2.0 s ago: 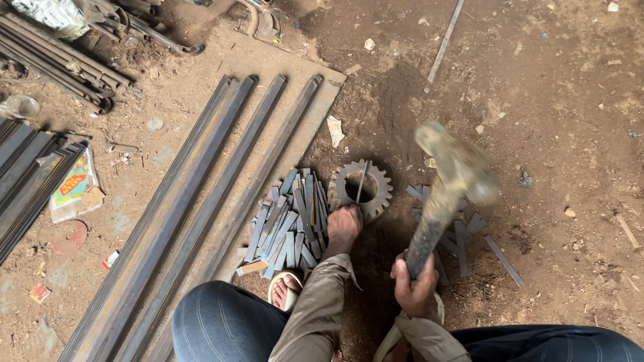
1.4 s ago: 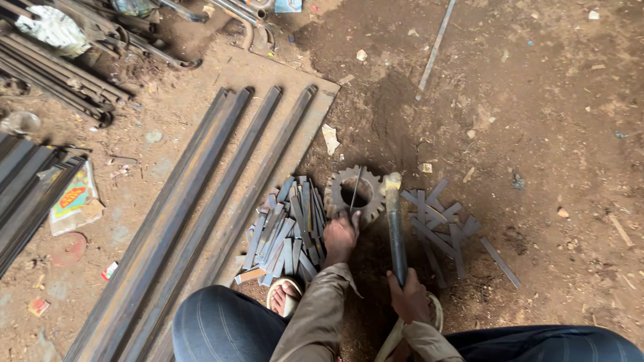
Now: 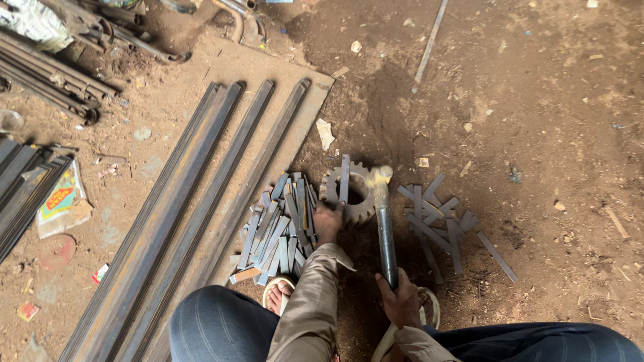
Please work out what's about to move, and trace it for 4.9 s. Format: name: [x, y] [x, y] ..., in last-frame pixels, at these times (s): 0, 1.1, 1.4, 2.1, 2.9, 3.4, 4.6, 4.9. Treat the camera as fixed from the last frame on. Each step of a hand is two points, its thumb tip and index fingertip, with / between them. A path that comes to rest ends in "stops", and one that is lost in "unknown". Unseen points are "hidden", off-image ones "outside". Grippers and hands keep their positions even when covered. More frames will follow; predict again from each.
short flat blue-grey metal strip: [344, 181] [342, 180] [346, 182] [327, 192] [322, 192] [324, 187] [341, 182] [341, 182]
left hand: [346, 202]/[321, 203] [349, 190]/[327, 177] [339, 191]/[326, 187] [332, 214]/[313, 214] [326, 176]/[314, 172] [333, 201]/[318, 188] [342, 185]/[346, 194] [328, 200]/[327, 207]
right hand: [379, 275]/[386, 274] [381, 275]/[389, 281] [378, 276]/[387, 277] [374, 277]/[385, 282] [368, 276]/[377, 278] [366, 277]/[377, 280] [371, 268]/[384, 264] [375, 263]/[379, 262]

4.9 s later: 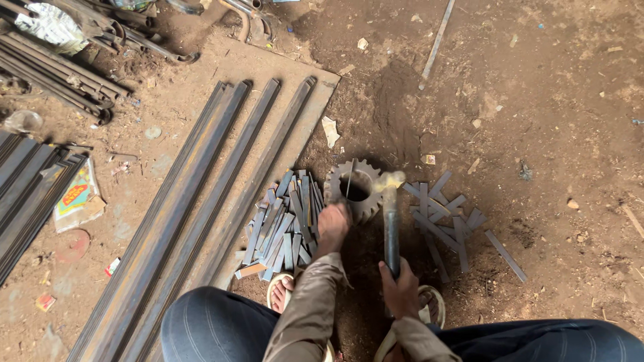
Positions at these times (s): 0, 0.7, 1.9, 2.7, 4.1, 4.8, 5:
ball-peen hammer: [390, 219] [386, 207] [392, 221] [392, 222] [400, 223] [391, 223] [394, 224]
short flat blue-grey metal strip: [349, 182] [350, 189] [349, 186] [355, 186] [366, 188] [360, 179] [362, 178]
left hand: [336, 201]/[335, 207] [344, 205]/[338, 213] [345, 183]/[356, 195] [353, 201]/[344, 197] [359, 206]/[353, 204] [359, 186]/[360, 192] [360, 181]/[359, 185]
right hand: [382, 263]/[386, 262] [384, 256]/[392, 248] [389, 266]/[397, 264] [385, 270]/[396, 268] [387, 273]/[398, 264] [388, 271]/[399, 275] [387, 271]/[397, 281]

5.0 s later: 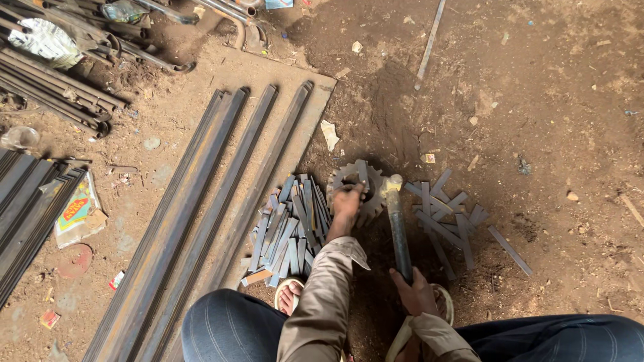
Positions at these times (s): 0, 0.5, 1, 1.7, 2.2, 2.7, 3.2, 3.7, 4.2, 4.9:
short flat blue-grey metal strip: [363, 179] [349, 202] [347, 197] [345, 190] [353, 187] [344, 188] [343, 181] [359, 189] stops
left hand: [361, 182]/[361, 186] [358, 202]/[346, 201] [364, 195]/[362, 196] [345, 207]/[336, 201] [351, 196]/[363, 201] [347, 211]/[331, 202] [349, 205]/[338, 213] [351, 190]/[364, 200] [357, 205]/[351, 212] [356, 209]/[351, 216]
right hand: [392, 270]/[402, 281] [392, 273]/[400, 283] [388, 275]/[397, 280] [383, 270]/[392, 278] [382, 272]/[393, 281] [382, 272]/[395, 280] [382, 272]/[393, 278] [382, 269]/[395, 277] [397, 257]/[404, 268] [395, 257]/[402, 258]

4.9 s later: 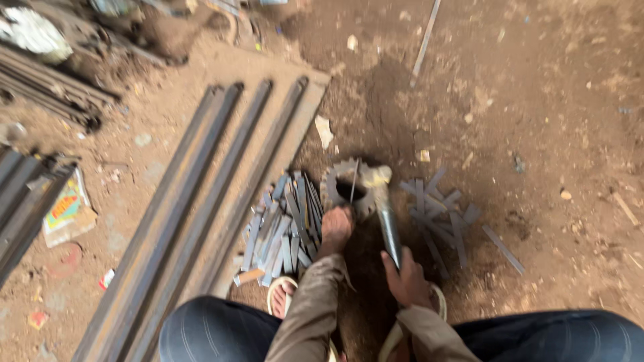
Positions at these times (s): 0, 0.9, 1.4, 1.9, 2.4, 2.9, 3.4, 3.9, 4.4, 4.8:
ball-peen hammer: [386, 215] [386, 221] [386, 222] [388, 223] [386, 220] [404, 199] [390, 207] [383, 210] stops
short flat blue-grey metal strip: [354, 183] [358, 178] [349, 181] [348, 182] [348, 182] [353, 183] [350, 177] [342, 161] [332, 185] hidden
left hand: [350, 204]/[345, 211] [354, 184]/[360, 192] [356, 204]/[337, 207] [355, 206]/[340, 207] [344, 204]/[334, 213] [351, 212]/[349, 216] [347, 203]/[343, 206] [342, 177]/[346, 184] [333, 187]/[326, 189] [280, 245]/[275, 247]
right hand: [386, 253]/[393, 253] [384, 258]/[393, 264] [383, 259]/[392, 266] [383, 256]/[389, 270] [386, 264]/[385, 252] [388, 242]/[393, 239] [391, 249]/[403, 244] [386, 249]/[397, 250] [386, 248]/[395, 256] [384, 256]/[395, 257]

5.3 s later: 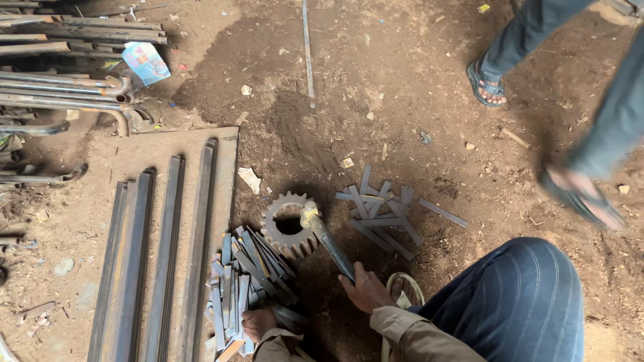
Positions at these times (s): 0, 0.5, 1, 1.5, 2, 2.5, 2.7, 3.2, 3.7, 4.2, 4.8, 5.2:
ball-peen hammer: [327, 241] [324, 242] [326, 245] [327, 242] [325, 244] [325, 244] [326, 245] [327, 250] [321, 246] [321, 248] [327, 248] [311, 236]
short flat brownish metal strip: hidden [247, 286] [257, 227] [277, 224] [281, 228] [274, 221] [279, 213] [260, 235] [265, 234] [270, 233] [284, 231] [287, 230]
left hand: [254, 311]/[246, 313] [252, 284]/[242, 288] [262, 243]/[256, 243] [286, 241]/[272, 244] [276, 231]/[287, 226] [275, 233]/[285, 233] [278, 239]/[286, 241] [268, 229]/[253, 228] [269, 226]/[259, 233] [278, 254]/[276, 251] [283, 243]/[293, 246] [293, 249]/[300, 257]
right hand: [341, 278]/[353, 275] [343, 281]/[355, 265] [337, 280]/[349, 274] [341, 284]/[342, 272] [334, 280]/[347, 275] [337, 281]/[347, 280] [336, 281]/[347, 280] [339, 287]/[351, 276] [332, 286]/[340, 283] [329, 281]/[337, 286] [337, 284]/[348, 285] [327, 281]/[331, 260]

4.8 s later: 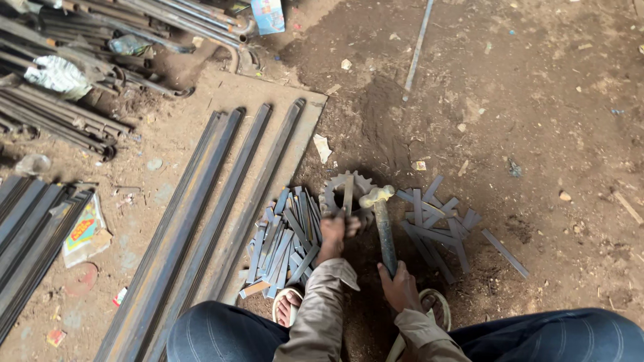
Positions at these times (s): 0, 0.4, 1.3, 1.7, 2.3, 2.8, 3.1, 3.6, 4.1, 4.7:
ball-peen hammer: [384, 229] [378, 211] [368, 213] [386, 221] [384, 222] [378, 216] [406, 222] [386, 163] [366, 196] [365, 218]
short flat brownish metal strip: [348, 197] [351, 197] [353, 204] [346, 204] [345, 189] [336, 193] [337, 197] [335, 200] [334, 207] [333, 201]
left hand: [343, 208]/[351, 214] [350, 216]/[353, 226] [350, 220]/[350, 228] [339, 218]/[349, 228] [345, 198]/[354, 203] [337, 208]/[331, 225] [340, 212]/[337, 228] [338, 219]/[335, 231] stops
right hand: [381, 266]/[390, 272] [378, 259]/[389, 242] [374, 255]/[385, 234] [393, 254]/[403, 239] [387, 259]/[393, 261] [379, 261]/[381, 266] [374, 265]/[374, 250] [371, 238]/[372, 232] [369, 251]/[376, 250] [373, 259]/[378, 261]

